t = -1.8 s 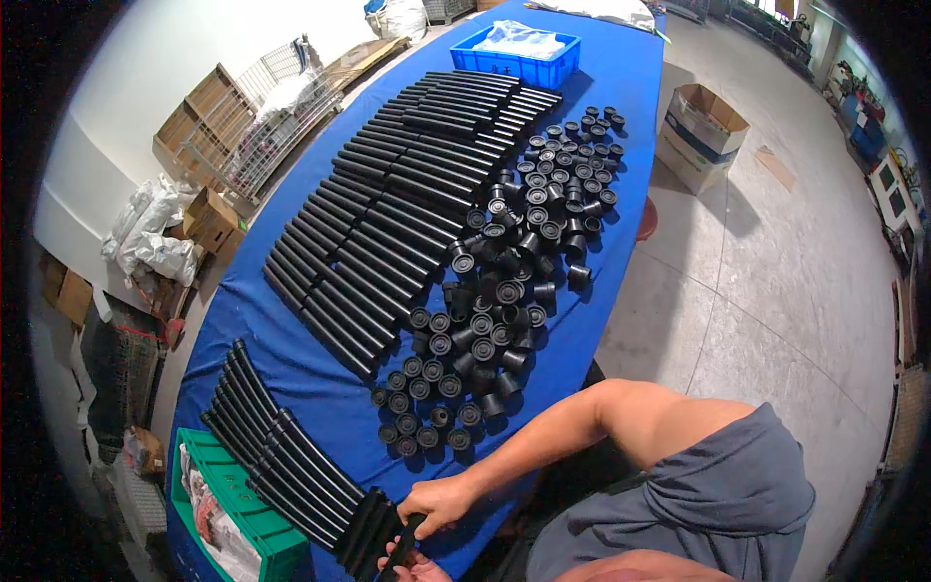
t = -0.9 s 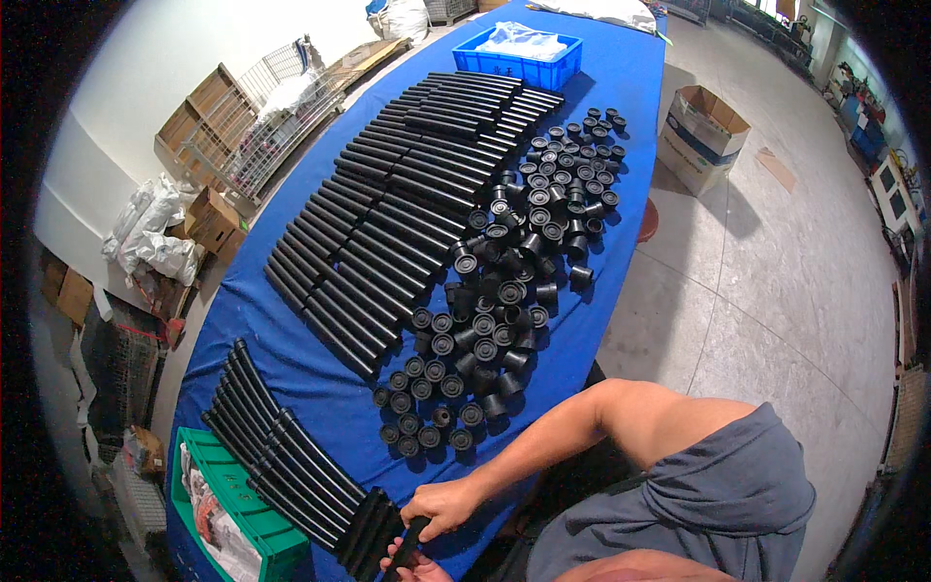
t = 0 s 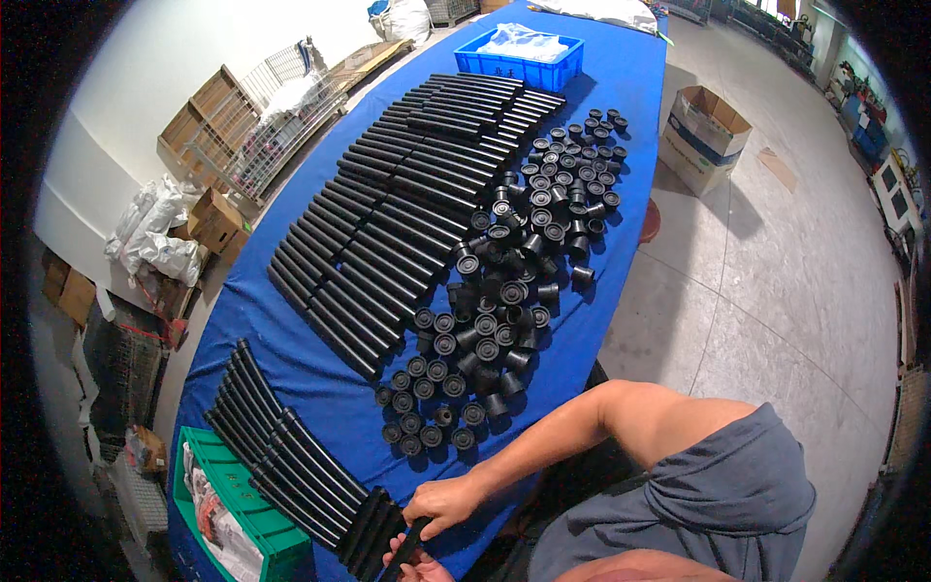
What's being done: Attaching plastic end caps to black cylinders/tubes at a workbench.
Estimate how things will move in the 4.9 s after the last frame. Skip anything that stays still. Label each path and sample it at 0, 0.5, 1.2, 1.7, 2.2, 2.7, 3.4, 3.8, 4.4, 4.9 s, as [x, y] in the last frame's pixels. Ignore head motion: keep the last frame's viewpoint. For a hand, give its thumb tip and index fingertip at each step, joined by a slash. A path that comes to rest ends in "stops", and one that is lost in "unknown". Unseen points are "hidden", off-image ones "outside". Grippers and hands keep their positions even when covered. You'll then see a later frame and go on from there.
right hand: [428, 538]/[414, 526] [431, 542]/[420, 530] [433, 545]/[417, 531] [436, 550]/[415, 540] [444, 527]/[416, 515] [436, 521]/[417, 511] [433, 524]/[422, 515] [436, 527]/[416, 513] stops

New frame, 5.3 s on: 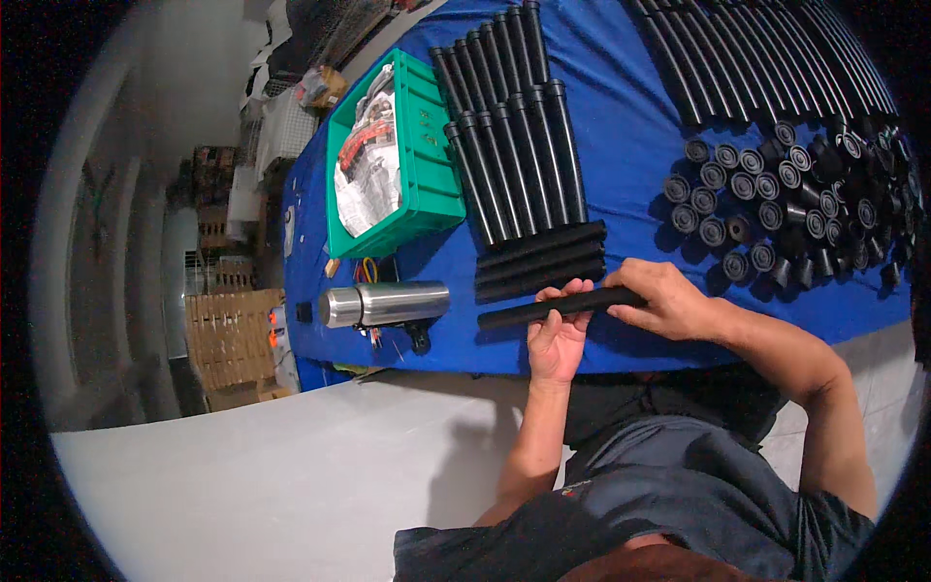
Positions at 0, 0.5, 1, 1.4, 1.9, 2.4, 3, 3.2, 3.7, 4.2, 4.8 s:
left hand: [552, 314]/[552, 293] [553, 315]/[550, 292] [554, 312]/[555, 291] [537, 317]/[538, 296] [544, 318]/[540, 295] [533, 317]/[535, 292] [528, 312]/[536, 292] [527, 312]/[535, 291] [527, 312]/[532, 290] [523, 316]/[528, 294] [546, 319]/[538, 296]
right hand: [612, 314]/[611, 287] [614, 318]/[612, 290] [612, 318]/[611, 287] [602, 319]/[604, 300] [610, 318]/[610, 294] [599, 316]/[597, 291] [598, 318]/[600, 291] [595, 318]/[597, 297] [589, 313]/[597, 292] [588, 315]/[593, 294] [607, 319]/[602, 289]

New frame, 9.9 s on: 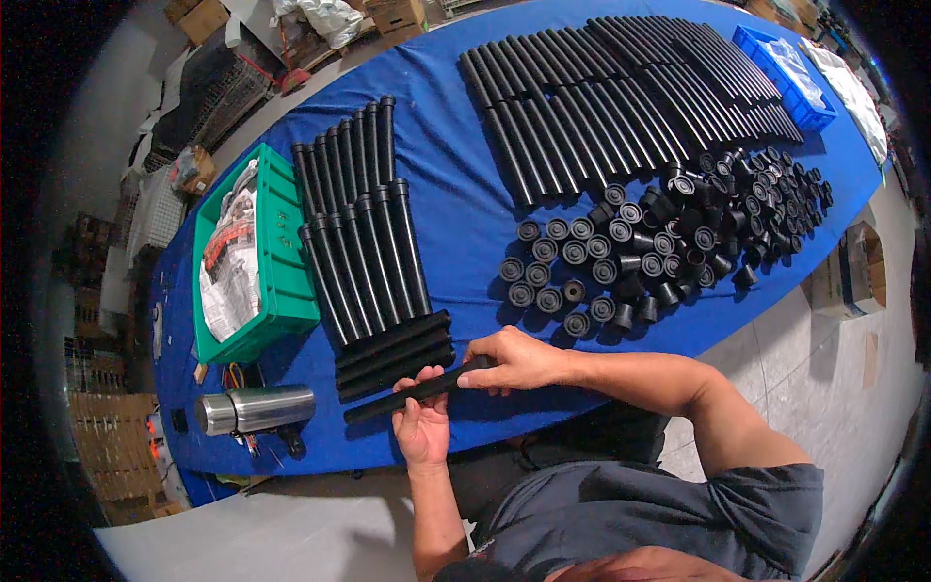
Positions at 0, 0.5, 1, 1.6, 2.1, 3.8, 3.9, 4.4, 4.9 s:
black tube with end cap: [420, 390] [419, 390] [421, 390] [420, 390] [420, 390] [438, 406] [437, 406] [407, 390] [293, 166]
left hand: [410, 399]/[407, 379] [409, 399]/[407, 378] [410, 400]/[407, 378] [410, 399]/[408, 378] [410, 399]/[408, 379] [430, 433]/[420, 398] [429, 433]/[419, 399] [395, 423]/[384, 391] [303, 162]/[285, 139]
right hand: [467, 386]/[468, 366] [466, 386]/[465, 363] [465, 385]/[467, 363] [467, 382]/[469, 366] [465, 383]/[470, 369] [473, 394]/[464, 383] [471, 394]/[463, 383] [466, 402]/[446, 365] [476, 431]/[453, 406]

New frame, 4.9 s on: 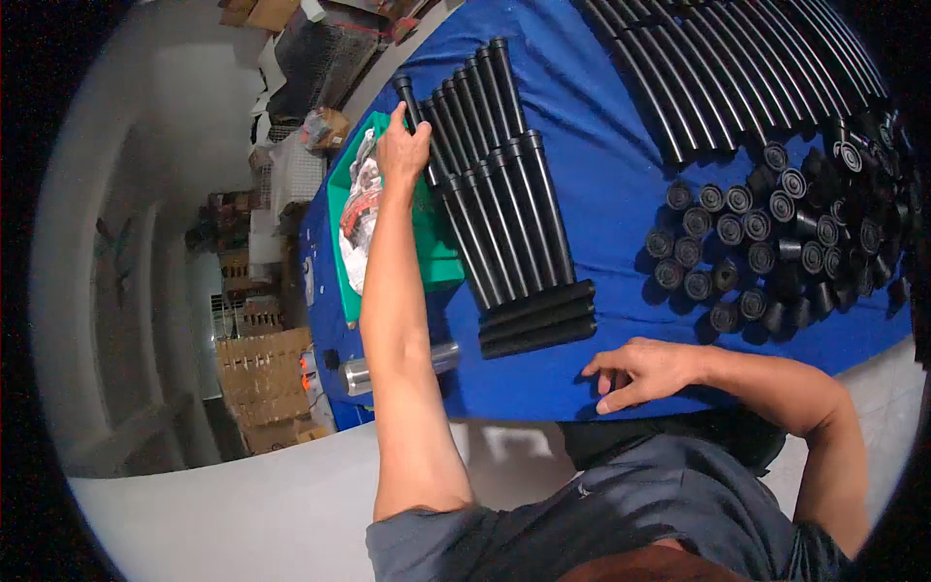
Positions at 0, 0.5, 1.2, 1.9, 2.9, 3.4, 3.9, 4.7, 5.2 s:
black tube with end cap: [416, 128] [438, 130] [438, 132] [440, 151] stops
black tapered tube: [538, 343] [538, 343] [538, 343] [538, 343] [549, 379] [540, 391] [540, 391] [540, 391] [522, 372]
black plastic end cap: [660, 242] [660, 242] [660, 242] [660, 242] [660, 242] [660, 242] [659, 238] [623, 315] [623, 315]
left hand: [425, 122]/[400, 103] [448, 119]/[429, 103] [444, 115]/[420, 105] [545, 259]/[531, 237] [550, 377]/[553, 353] [547, 337]/[544, 310] [642, 252]/[661, 214] [586, 340]/[584, 314] [522, 374]/[519, 345]
right hand: [602, 411]/[590, 375] [604, 412]/[592, 380] [605, 411]/[594, 383] [612, 414]/[621, 407] [609, 412]/[622, 403] [608, 411]/[622, 399] [606, 412]/[616, 400] [628, 440]/[633, 429] [629, 434]/[633, 425]

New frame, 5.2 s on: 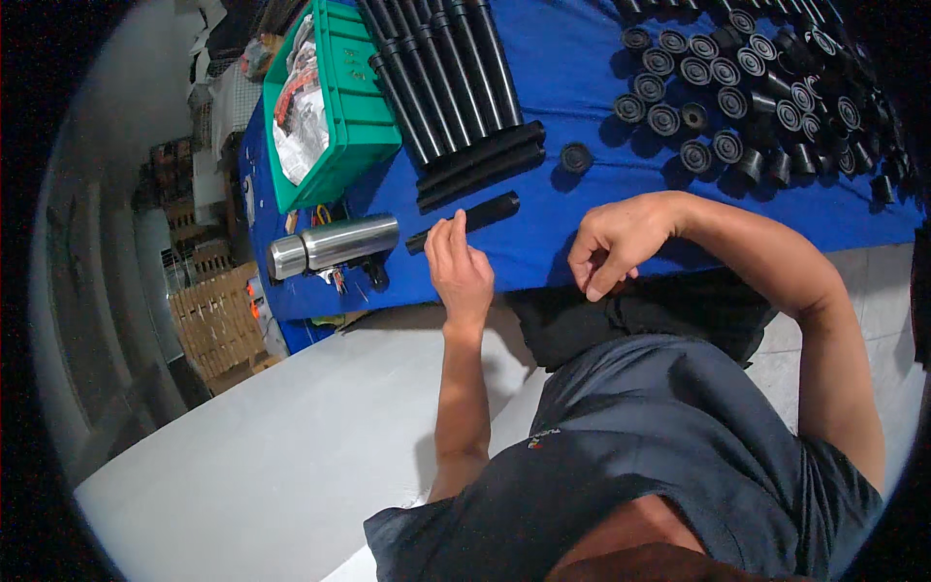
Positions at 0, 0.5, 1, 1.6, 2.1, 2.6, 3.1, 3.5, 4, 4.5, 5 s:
black tapered tube: [463, 223] [508, 260] [567, 260] [531, 243] [538, 235] [559, 278] [561, 286] [537, 261] [499, 248] [471, 243] [461, 244]
black plastic end cap: [575, 157] [575, 157] [575, 157] [575, 157] [575, 157] [575, 157] [575, 157] [575, 157] [575, 157] [563, 182] [551, 209]
left hand: [466, 246]/[460, 211] [497, 279]/[501, 241] [554, 292]/[547, 246] [471, 255]/[494, 244] [533, 257]/[501, 218] [553, 312]/[548, 274] [544, 313]/[552, 280] [519, 281]/[519, 258] [510, 261]/[509, 230] [452, 257]/[462, 228] [481, 246]/[471, 224]
right hand: [596, 300]/[598, 293] [576, 277]/[536, 243] [577, 281]/[536, 270] [577, 279]/[528, 247] [565, 262]/[526, 233] [579, 294]/[541, 287] [580, 296]/[543, 289] [572, 279]/[552, 263] [555, 251]/[540, 241] [578, 186]/[565, 147] [558, 237]/[543, 208]

